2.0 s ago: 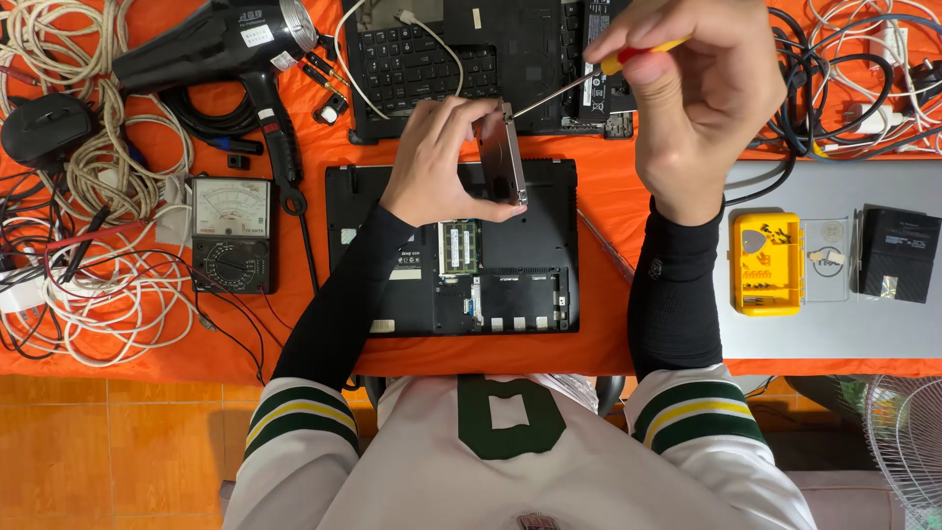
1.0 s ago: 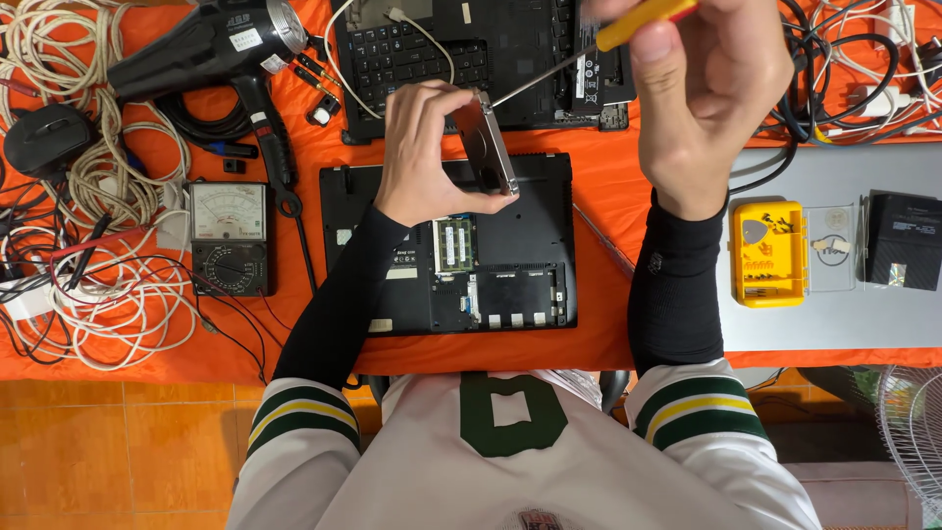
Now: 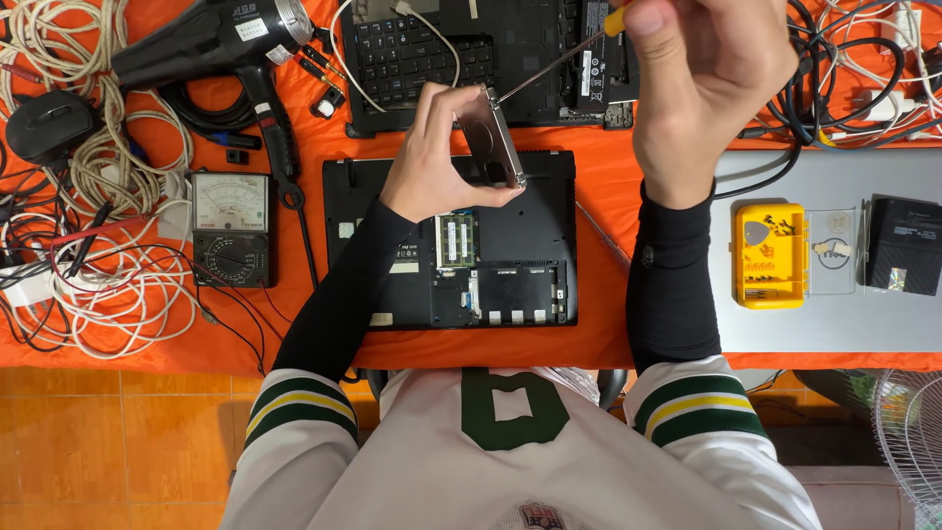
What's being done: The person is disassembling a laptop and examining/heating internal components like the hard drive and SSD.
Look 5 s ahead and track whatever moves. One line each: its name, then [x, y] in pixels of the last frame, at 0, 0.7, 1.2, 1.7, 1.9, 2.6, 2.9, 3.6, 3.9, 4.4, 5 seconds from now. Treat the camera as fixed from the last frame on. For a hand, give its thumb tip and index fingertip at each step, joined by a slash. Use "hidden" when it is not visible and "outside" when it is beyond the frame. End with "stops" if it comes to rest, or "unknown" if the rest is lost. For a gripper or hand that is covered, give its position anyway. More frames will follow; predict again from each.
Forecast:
silver SSD in metal bracket: [495, 137] [496, 140] [494, 136] [496, 145] [496, 148] [501, 161] [502, 166] stops
yellow and red screwdriver: [595, 38] [593, 43] [589, 45] [573, 53] [567, 60] [572, 72] [572, 73] [574, 77] [569, 77] stops
left hand: [514, 187]/[474, 88] [516, 191]/[484, 89] [516, 192]/[467, 72] [515, 196]/[491, 88] [516, 200]/[494, 92] [510, 222]/[501, 102] [509, 226]/[509, 106] [507, 229]/[506, 106] [505, 230]/[504, 106] [502, 234]/[503, 113] [504, 231]/[499, 115]
right hand: [641, 8]/outside [657, 11]/outside [668, 5]/outside [663, 15]/outside [633, 25]/outside [681, 21]/outside [660, 40]/[733, 2] [693, 33]/[736, 30] [677, 15]/[730, 22] [675, 41]/[715, 39] [668, 40]/[718, 39]

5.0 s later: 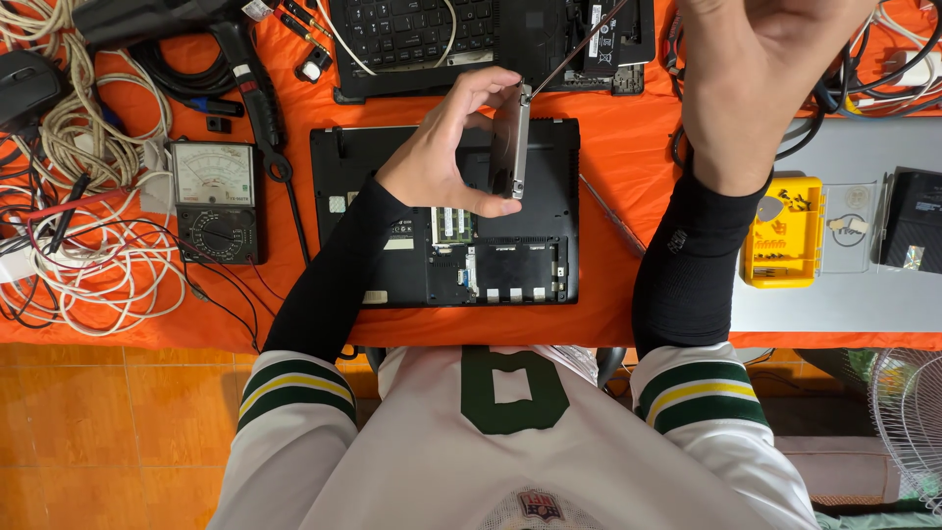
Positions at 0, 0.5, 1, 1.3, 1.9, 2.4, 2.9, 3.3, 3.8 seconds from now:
silver SSD in metal bracket: [514, 141] [510, 137] [510, 137] [508, 138] [509, 138] [507, 137] [507, 135] [506, 134] [503, 126]
left hand: [512, 209]/[509, 80] [515, 205]/[510, 68] [515, 203]/[516, 73] [514, 203]/[517, 73] [513, 203]/[515, 73] [511, 203]/[513, 74] [512, 200]/[507, 76] [513, 200]/[505, 73] [512, 194]/[495, 61]
right hand: outside outside outside outside [710, 0]/outside [705, 3]/outside [701, 7]/outside [707, 9]/outside [701, 8]/[722, 16]

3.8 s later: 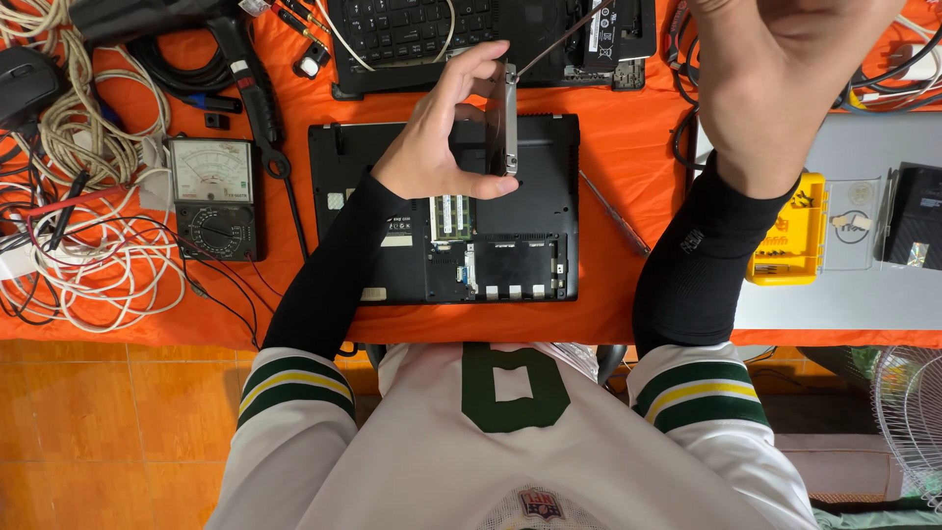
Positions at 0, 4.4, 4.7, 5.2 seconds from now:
silver SSD in metal bracket: [503, 119] [465, 51] [458, 57] [451, 62]
yellow and red screwdriver: [570, 32] hidden [589, 30] [574, 17]
left hand: [513, 189]/[495, 52] [499, 96]/[451, 31] [493, 108]/[455, 47] [488, 113]/[447, 46]

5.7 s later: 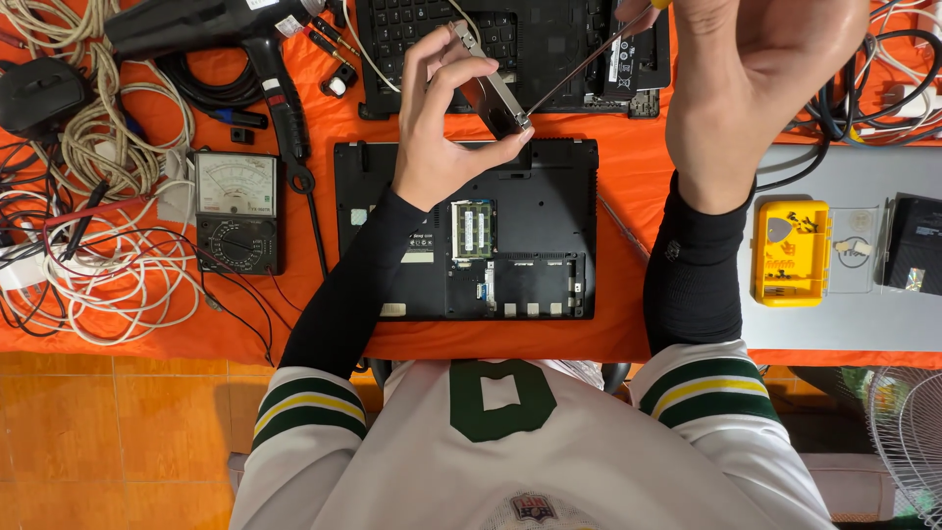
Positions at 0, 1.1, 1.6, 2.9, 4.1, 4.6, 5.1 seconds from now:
yellow and red screwdriver: [612, 38] [606, 35] [620, 34] [616, 31] [601, 43] [587, 68] [586, 65]
right hand: outside outside [643, 4]/outside [605, 8]/outside [632, 15]/outside [620, 35]/[651, 5] [624, 29]/[652, 13]

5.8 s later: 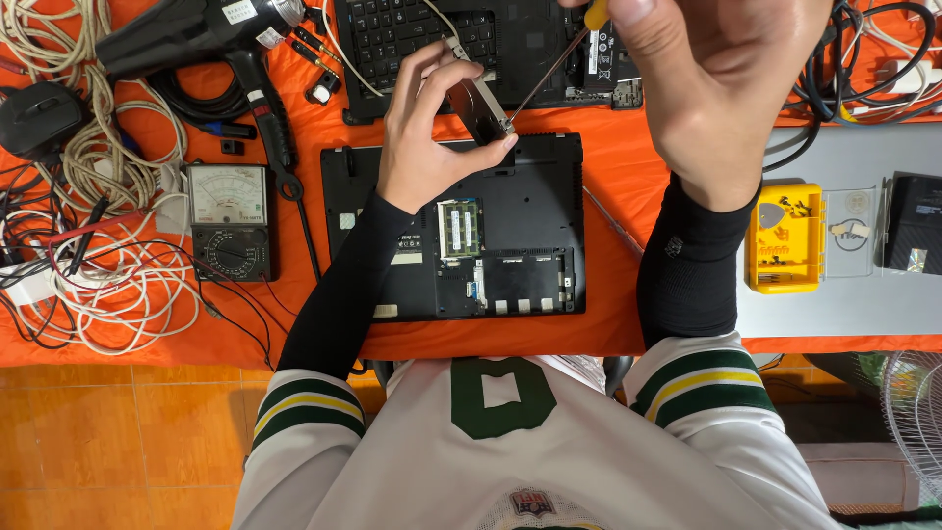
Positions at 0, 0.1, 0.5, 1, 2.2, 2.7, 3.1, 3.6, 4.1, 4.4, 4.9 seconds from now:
silver SSD in metal bracket: [475, 94] [476, 94] [477, 94] [477, 95] [475, 95] [482, 83] [481, 74] [480, 75] [485, 69] [479, 67] [483, 82]
yellow and red screwdriver: [574, 44] [575, 41] [574, 40] [574, 44] [579, 53] [728, 151] [818, 210] [906, 267] [913, 280] [913, 291] [927, 250]
left hand: [504, 135]/[476, 74] [505, 135]/[476, 74] [505, 136]/[477, 74] [505, 136]/[476, 75] [502, 139]/[473, 76] [500, 132]/[478, 74] [503, 126]/[483, 65] [506, 124]/[486, 64] [506, 121]/[490, 58] [509, 116]/[484, 53] [474, 74]/[445, 3]
right hand: [622, 0]/outside [628, 2]/outside [621, 5]/[632, 1] [614, 14]/[623, 4] [699, 20]/[762, 6] unknown

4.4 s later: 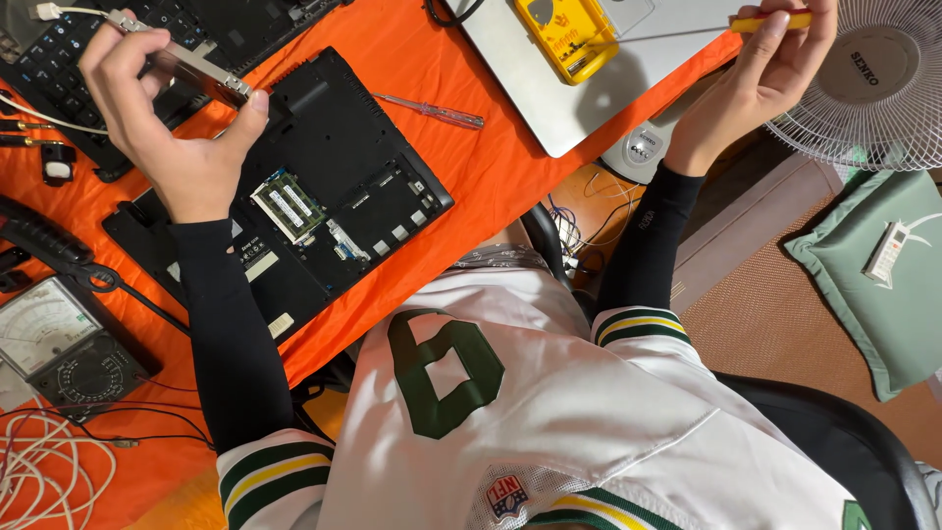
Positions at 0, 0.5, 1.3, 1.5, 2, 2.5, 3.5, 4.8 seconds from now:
silver SSD in metal bracket: [180, 66] [192, 80] [119, 82] [139, 73] [210, 81] [231, 87] [231, 122] [238, 120]
yellow and red screwdriver: [715, 28] outside [412, 89] [357, 78] stops
left hand: [259, 96]/[171, 49] [168, 80]/[79, 22] [19, 109]/[85, 21] [56, 103]/[90, 13] [258, 148]/[134, 34] [256, 176]/[158, 41] [239, 130]/[200, 50] [241, 129]/[210, 53]
right hand: [777, 19]/outside outside [477, 68]/[482, 48] [382, 64]/[377, 13] [272, 164]/[196, 29] [273, 169]/[204, 25] [273, 173]/[203, 48] [278, 173]/[211, 48]

